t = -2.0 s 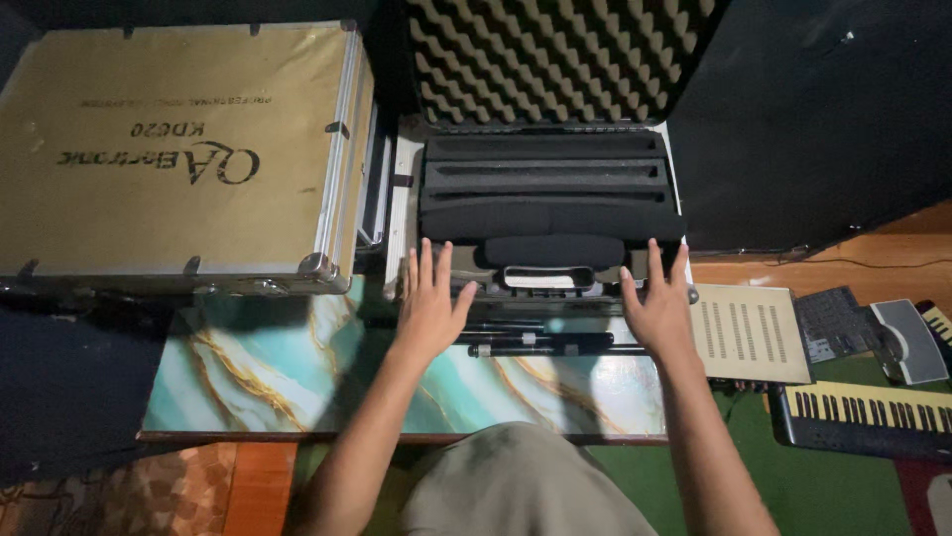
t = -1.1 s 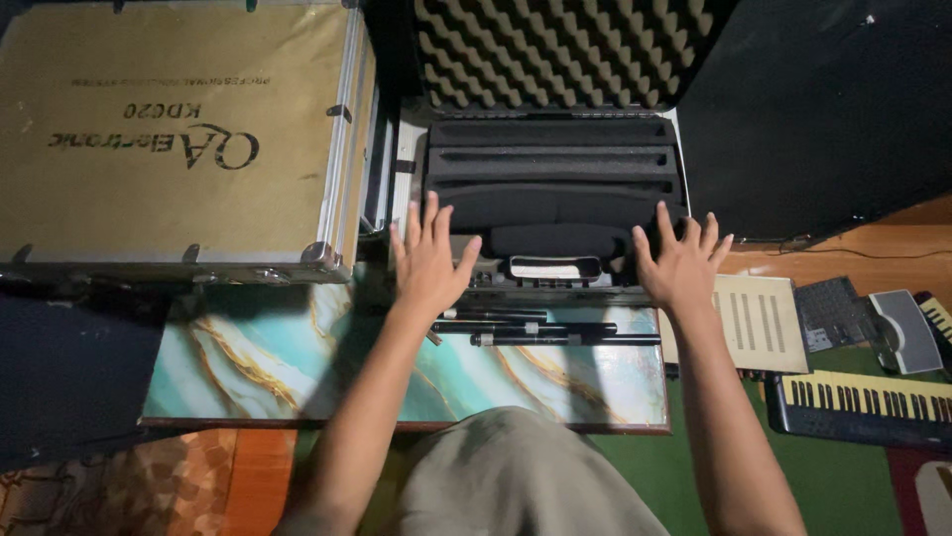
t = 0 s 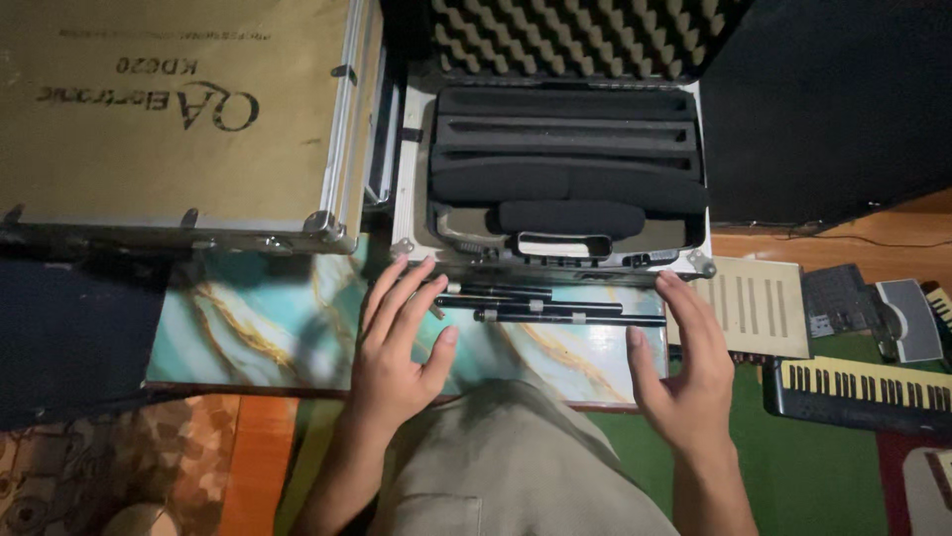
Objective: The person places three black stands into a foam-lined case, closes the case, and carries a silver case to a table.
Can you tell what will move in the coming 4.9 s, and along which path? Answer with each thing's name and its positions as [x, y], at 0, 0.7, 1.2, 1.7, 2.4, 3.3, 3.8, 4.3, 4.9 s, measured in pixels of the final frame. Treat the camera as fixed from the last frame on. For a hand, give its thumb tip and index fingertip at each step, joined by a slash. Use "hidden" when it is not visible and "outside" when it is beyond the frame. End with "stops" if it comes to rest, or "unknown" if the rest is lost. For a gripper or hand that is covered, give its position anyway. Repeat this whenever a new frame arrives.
small battery: [436, 311] [436, 311] [436, 311] [436, 311] [450, 330] [477, 318] [600, 290] [650, 238] hidden
left hand: [453, 324]/[442, 277] [468, 328]/[467, 309] [398, 339]/[392, 323] [427, 329]/[433, 306] [442, 337]/[447, 323] [474, 328]/[475, 311] [581, 308]/[581, 287] [625, 251]/[622, 245] [555, 343]/[564, 304]
right hand: [637, 328]/[662, 279] [552, 327]/[556, 304] [460, 329]/[460, 311] [467, 330]/[462, 305] [471, 347]/[464, 332] [500, 336]/[491, 317] [613, 310]/[611, 287] [653, 251]/[653, 238] [636, 348]/[645, 322]

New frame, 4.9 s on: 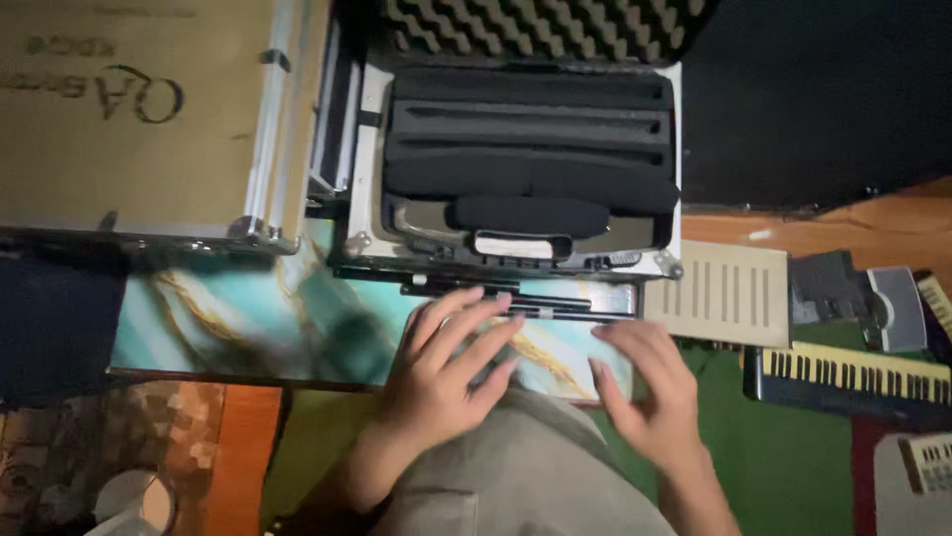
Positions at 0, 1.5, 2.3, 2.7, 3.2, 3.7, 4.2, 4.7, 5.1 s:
black shotgun microphone: [544, 313] [513, 334] [511, 286] [520, 178] [521, 159] [519, 166] [520, 166] [527, 160] [527, 160]
left hand: [506, 363]/[513, 323] [432, 336]/[425, 317] [398, 286]/[392, 261] [417, 175]/[410, 157] [426, 162]/[419, 145] [431, 170]/[430, 160] [447, 180]/[433, 161] [447, 238]/[431, 176] [433, 325]/[412, 258]
right hand: [597, 365]/[606, 339] [609, 354]/[604, 328] [647, 321]/[641, 283] [635, 204]/[637, 175] [621, 183]/[629, 158] [616, 183]/[621, 168] [615, 182]/[615, 166] [602, 238]/[620, 190] [562, 321]/[580, 270]

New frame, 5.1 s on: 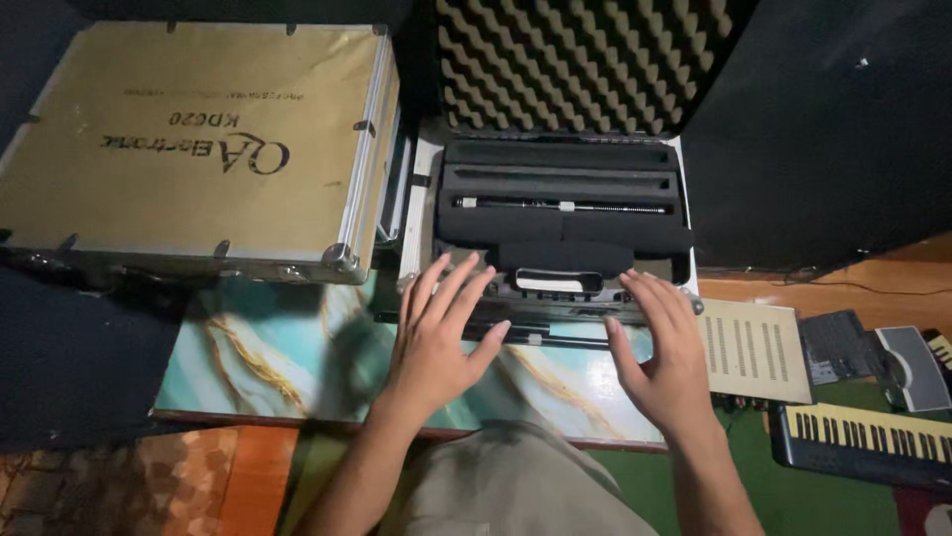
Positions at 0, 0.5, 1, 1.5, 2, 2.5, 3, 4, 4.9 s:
black shotgun microphone: [528, 338] [528, 338] [531, 334] [532, 343] [549, 354] [571, 325] [579, 232] [563, 183] [563, 184]
left hand: [502, 328]/[489, 270] [496, 349]/[495, 323] [494, 350]/[495, 333] [487, 349]/[489, 335] [485, 371]/[478, 348] [499, 337]/[496, 307] [515, 251]/[512, 224] [514, 206]/[499, 180] [508, 206]/[505, 170]
right hand: [610, 324]/[625, 280] [587, 343]/[591, 315] [573, 351]/[572, 332] [572, 356]/[564, 336] [605, 369]/[601, 342] [626, 345]/[630, 315] [637, 262]/[634, 228] [615, 207]/[619, 192] [616, 221]/[643, 185]

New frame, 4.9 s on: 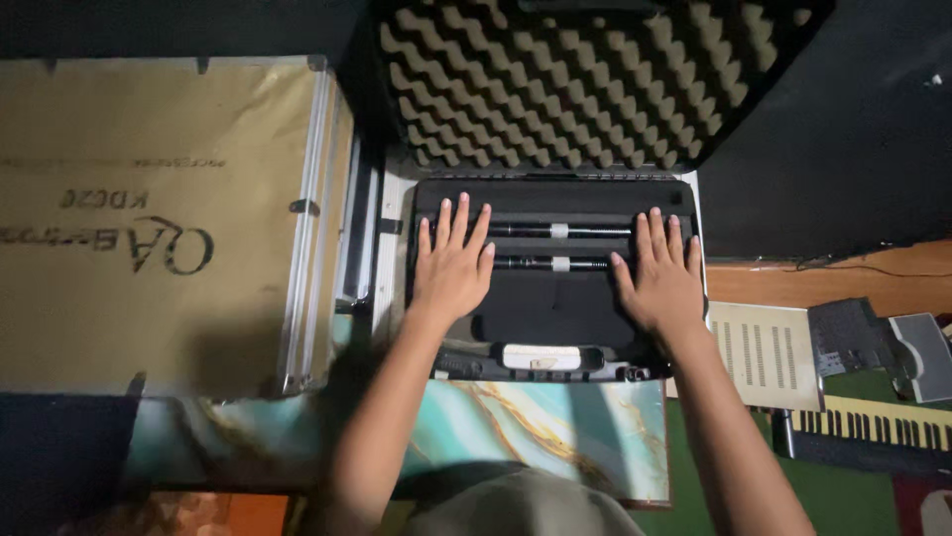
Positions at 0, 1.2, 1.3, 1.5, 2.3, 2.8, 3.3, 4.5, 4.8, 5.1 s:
black shotgun microphone: [453, 365] [453, 365] [453, 365] [457, 367] [501, 465] [534, 385] [539, 264] [538, 197] [547, 197] [547, 197]
left hand: [491, 248]/[486, 205] [440, 403]/[441, 391] [431, 396]/[432, 380] [419, 379]/[418, 358] [433, 474]/[434, 445] [468, 395]/[467, 363] [479, 284]/[478, 253] [510, 238]/[498, 197] [476, 231]/[452, 189] [478, 229]/[454, 186]
right hand: [617, 258]/[648, 212] [533, 410]/[528, 389] [527, 405]/[524, 381] [527, 396]/[525, 361] [640, 466]/[633, 441] [670, 398]/[661, 361] [665, 291]/[654, 256] [552, 243]/[567, 197] [625, 226]/[664, 184] [626, 225]/[665, 185]

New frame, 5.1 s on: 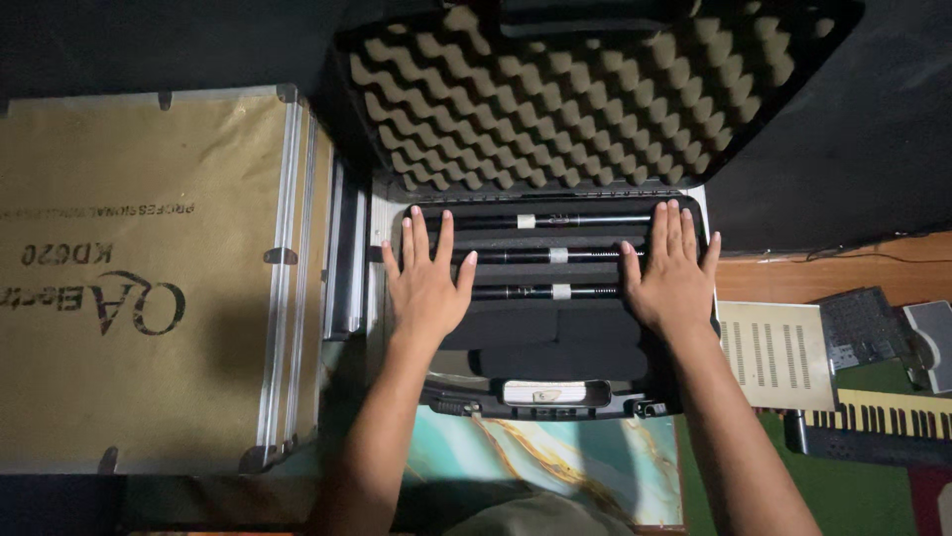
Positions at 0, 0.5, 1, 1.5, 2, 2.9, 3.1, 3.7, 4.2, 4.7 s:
black foam-lined plastic case: [552, 289] [552, 289] [552, 289] [552, 289] [552, 289] [552, 289] [557, 287] [554, 275] [551, 258] [551, 255]
left hand: [472, 256]/[444, 210] [471, 250]/[445, 205] [508, 430]/[478, 373] [504, 477]/[479, 423] [498, 421]/[475, 363] [505, 83]/outside [499, 76]/[456, 4] [471, 200]/[464, 156] [483, 342]/[464, 290] [484, 374]/[471, 337]
right hand: [628, 247]/[668, 203] [622, 250]/[664, 204] [639, 412]/[669, 359] [650, 467]/[679, 418] [672, 415]/[714, 359] [690, 67]/outside [689, 60]/outside [691, 198]/[691, 170] [661, 341]/[656, 316] [624, 372]/[624, 355]

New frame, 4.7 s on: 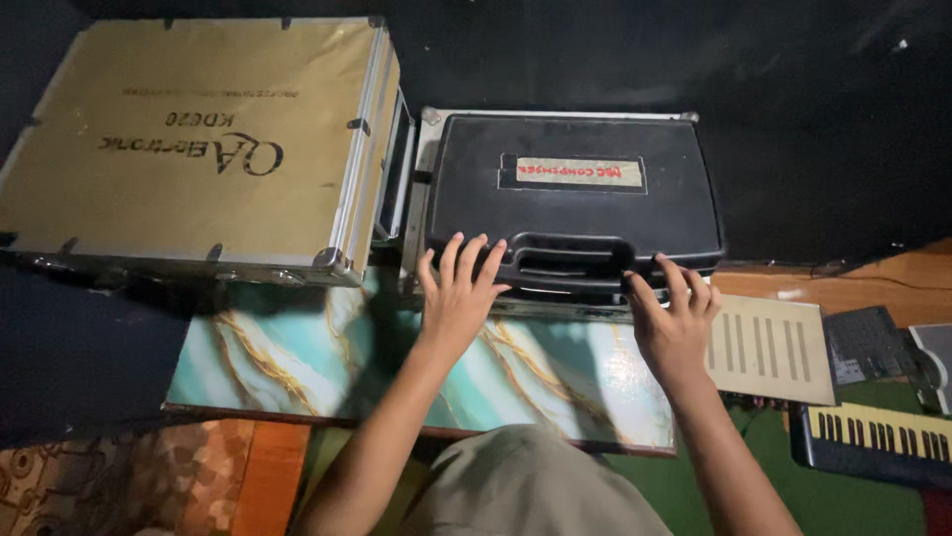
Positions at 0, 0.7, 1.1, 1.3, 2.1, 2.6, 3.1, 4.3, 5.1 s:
left hand: [507, 287]/[500, 245] [513, 301]/[500, 254] [455, 247]/[421, 212] [446, 242]/[423, 222] [449, 238]/[433, 224] [449, 240]/[428, 228] [451, 240]/[422, 221] [487, 290]/[475, 250] [489, 298]/[477, 252]
right hand: [631, 294]/[631, 275] [613, 301]/[639, 274] [685, 270]/[709, 238] [698, 264]/[711, 238] [706, 250]/[706, 239] [705, 255]/[708, 245] [681, 265]/[719, 245] [637, 301]/[696, 259] [650, 299]/[697, 262]

